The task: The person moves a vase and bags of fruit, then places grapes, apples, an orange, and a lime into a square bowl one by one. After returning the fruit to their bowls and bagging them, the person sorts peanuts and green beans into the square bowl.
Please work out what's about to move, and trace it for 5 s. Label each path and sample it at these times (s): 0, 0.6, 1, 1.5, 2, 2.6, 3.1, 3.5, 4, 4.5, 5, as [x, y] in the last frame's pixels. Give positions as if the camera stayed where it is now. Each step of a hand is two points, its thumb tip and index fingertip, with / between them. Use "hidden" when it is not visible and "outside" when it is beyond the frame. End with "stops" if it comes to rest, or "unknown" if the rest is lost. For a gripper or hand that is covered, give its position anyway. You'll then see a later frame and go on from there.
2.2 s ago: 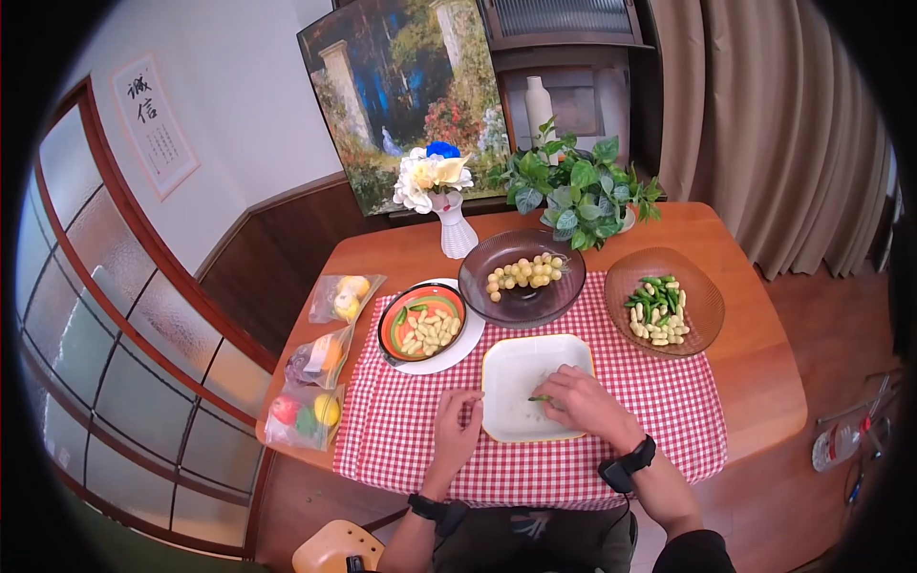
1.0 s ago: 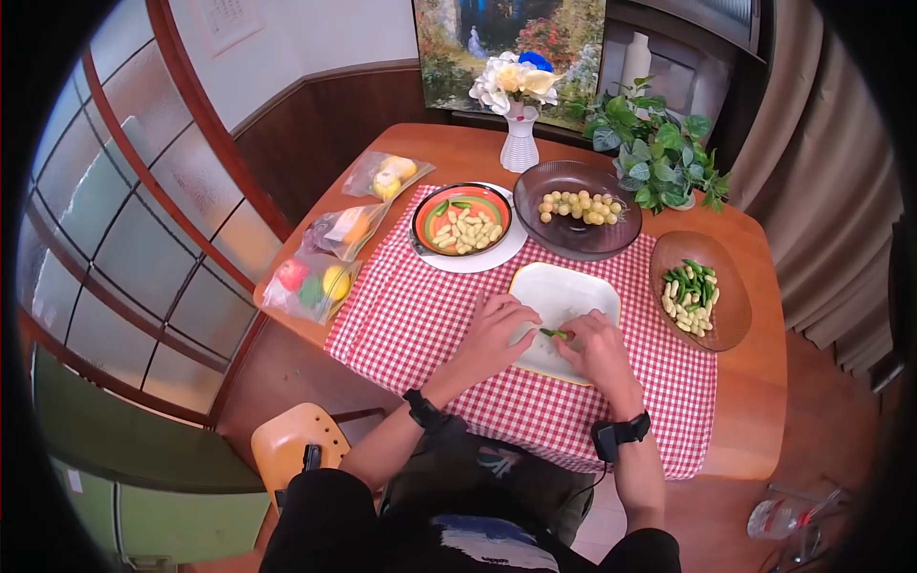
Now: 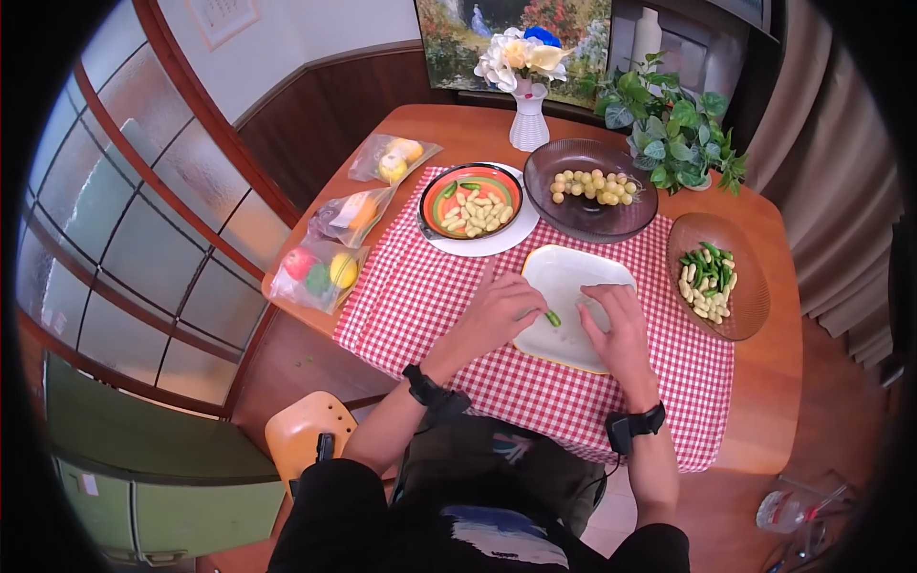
green bean: [552, 317] [443, 192] stops
green bean: hidden hidden hidden hidden hidden [573, 316] [576, 319] [575, 318] [571, 318] [568, 319] [552, 317]
left hand: [538, 311]/[541, 305] [433, 202]/[426, 198] [481, 270]/[481, 256] [503, 299]/[505, 287] [503, 299]/[504, 287] [505, 301]/[507, 289] [531, 308]/[536, 299] [537, 325]/[547, 314] stops
right hand: [582, 309]/[587, 291] [585, 310]/[584, 295] [600, 301]/[602, 287] [704, 276]/[710, 272] [693, 260]/[698, 251] [580, 322]/[575, 313] [580, 330]/[578, 318] [575, 332]/[575, 318] [576, 328]/[577, 316] [574, 329]/[575, 317] [566, 327]/[568, 316]

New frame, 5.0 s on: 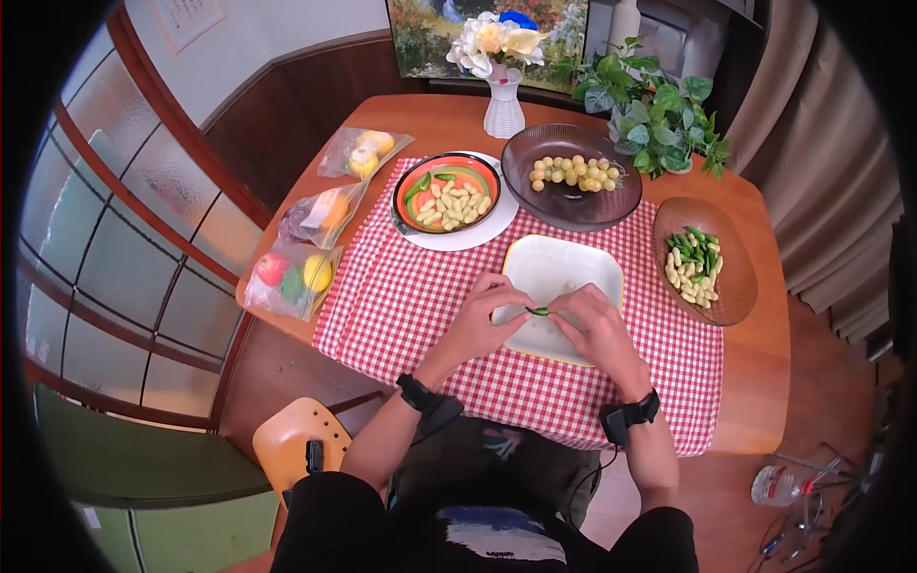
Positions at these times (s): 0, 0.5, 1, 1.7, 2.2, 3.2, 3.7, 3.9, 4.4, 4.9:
green bean: [539, 311] [540, 313] [537, 300] [421, 181] hidden hidden hidden hidden hidden hidden
green bean: hidden hidden hidden hidden hidden [649, 269] [567, 304] stops
left hand: [525, 320]/[531, 306] [528, 318]/[531, 305] [522, 306]/[521, 294] [428, 182]/[419, 175] [465, 289]/[463, 283] [470, 295]/[468, 282] stops
right hand: [554, 321]/[556, 309] [553, 325]/[553, 312] [566, 306]/[566, 292] [576, 299]/[577, 287] [605, 293]/[610, 281] [644, 274]/[650, 265] [570, 315]/[569, 302] [581, 317]/[578, 303] stops

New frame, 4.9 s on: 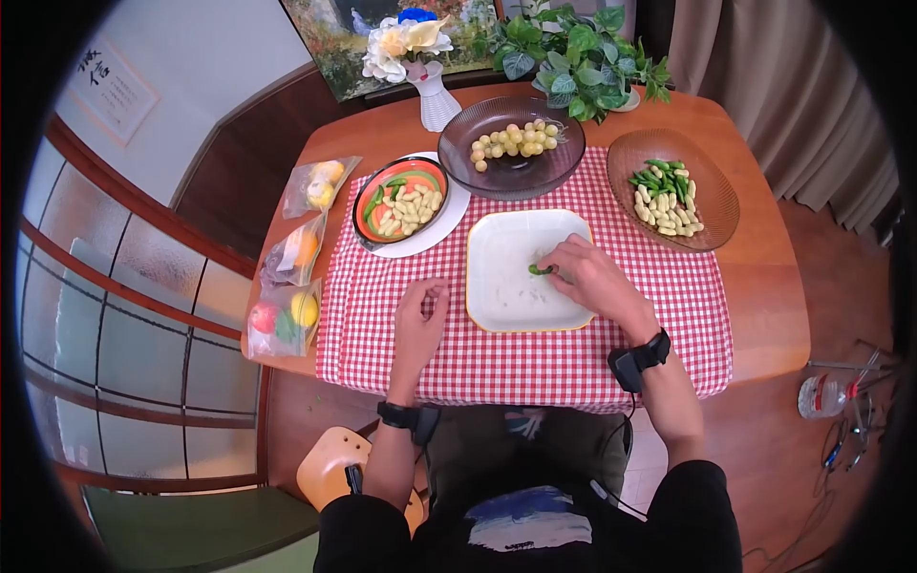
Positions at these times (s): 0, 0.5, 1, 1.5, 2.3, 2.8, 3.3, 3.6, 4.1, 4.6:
green bean: [540, 269] [537, 266] [520, 278] [397, 230] hidden hidden hidden hidden hidden hidden
green bean: hidden hidden hidden hidden hidden hidden hidden [564, 225] [539, 286] [545, 281]
left hand: [445, 291]/[443, 283] [445, 291]/[442, 282] [509, 292]/[506, 276] [408, 237]/[398, 228] [450, 294]/[451, 290] [447, 290]/[445, 277] [446, 293]/[445, 282] stops
right hand: [551, 281]/[546, 268] [548, 275]/[545, 265] [537, 284]/[534, 271] [547, 261]/[543, 246] [592, 232]/[594, 219] [653, 183]/[647, 177] [649, 172]/[647, 168] [574, 232]/[581, 222] [550, 294]/[544, 283] [550, 289]/[547, 278]

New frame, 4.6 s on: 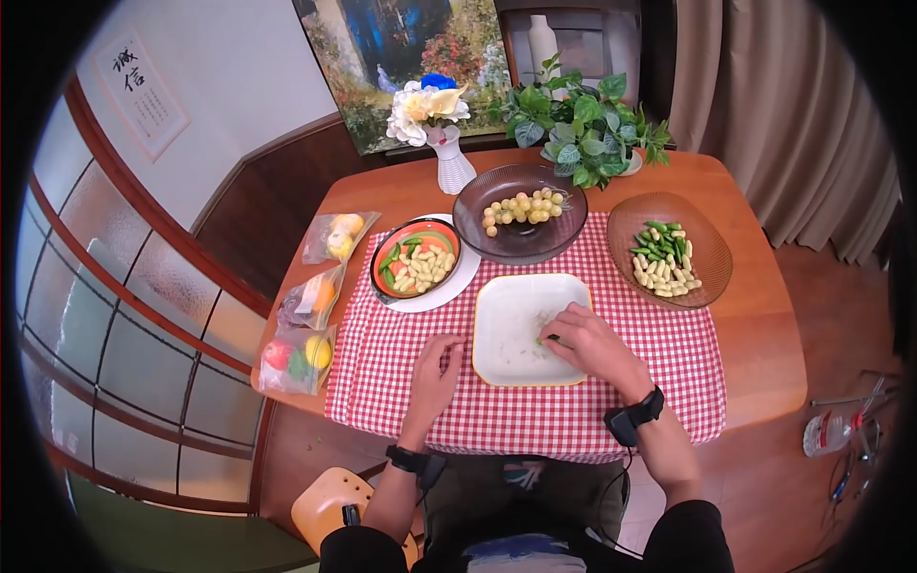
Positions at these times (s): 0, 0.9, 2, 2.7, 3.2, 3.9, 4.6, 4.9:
green bean: [546, 340] [549, 320] [543, 322] [519, 320] [415, 286] [397, 283] hidden hidden
left hand: [459, 348]/[458, 341] [462, 349]/[461, 341] [503, 340]/[502, 325] [513, 335]/[516, 321] [416, 295]/[408, 286] [412, 273]/[406, 265] [457, 335]/[456, 324] [457, 334]/[456, 324]
right hand: [551, 347]/[548, 337] [560, 328]/[554, 315] [550, 334]/[550, 322] [559, 315]/[557, 299] [564, 310]/[561, 295] [564, 310]/[561, 295] [668, 248]/[668, 234] [678, 253]/[676, 236]

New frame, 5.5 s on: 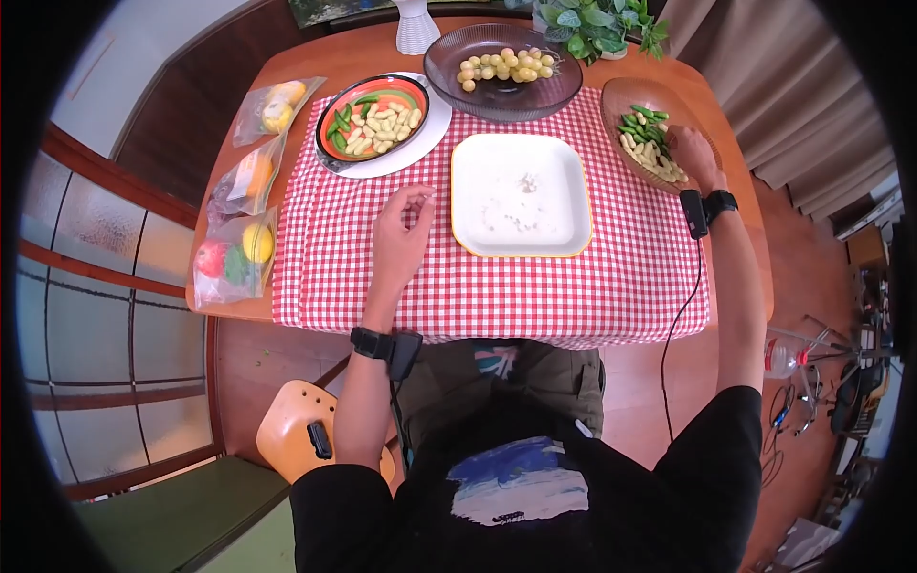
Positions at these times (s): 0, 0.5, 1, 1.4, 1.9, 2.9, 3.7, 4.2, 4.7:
green bean: hidden [659, 116] [549, 189] [556, 189] stops
right hand: [675, 144]/[668, 139] [660, 130]/[663, 115] [560, 195]/[555, 183] [565, 197]/[561, 181] stops

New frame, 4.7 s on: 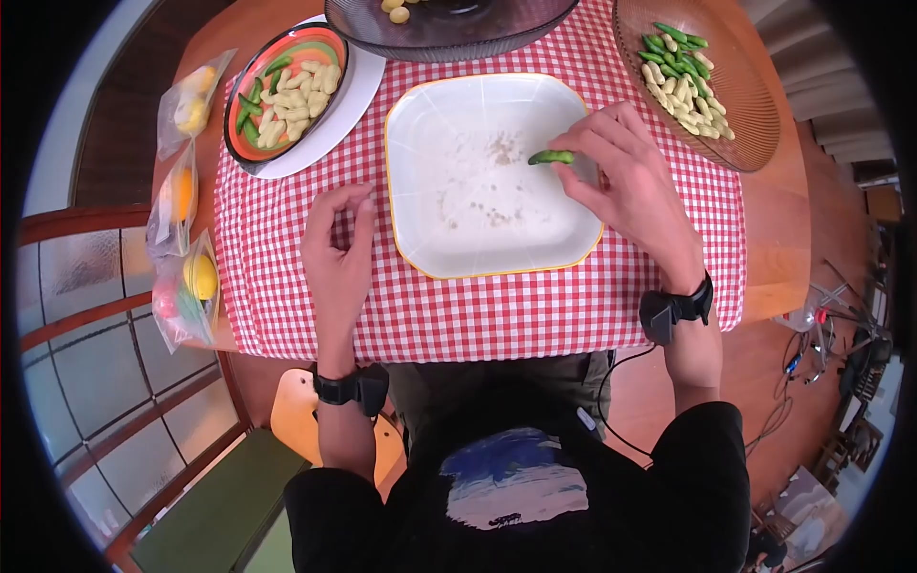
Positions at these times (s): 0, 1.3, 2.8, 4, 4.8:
green bean: [552, 158] [479, 124] [244, 102] hidden hidden
left hand: [367, 203]/[366, 189] [466, 158]/[456, 134] [247, 97]/[234, 98] [363, 206]/[360, 195] [360, 204]/[360, 192]
right hand: [565, 171]/[561, 147] [565, 161]/[572, 134] [584, 130]/[583, 111] [706, 88]/[706, 70] [567, 150]/[560, 131]

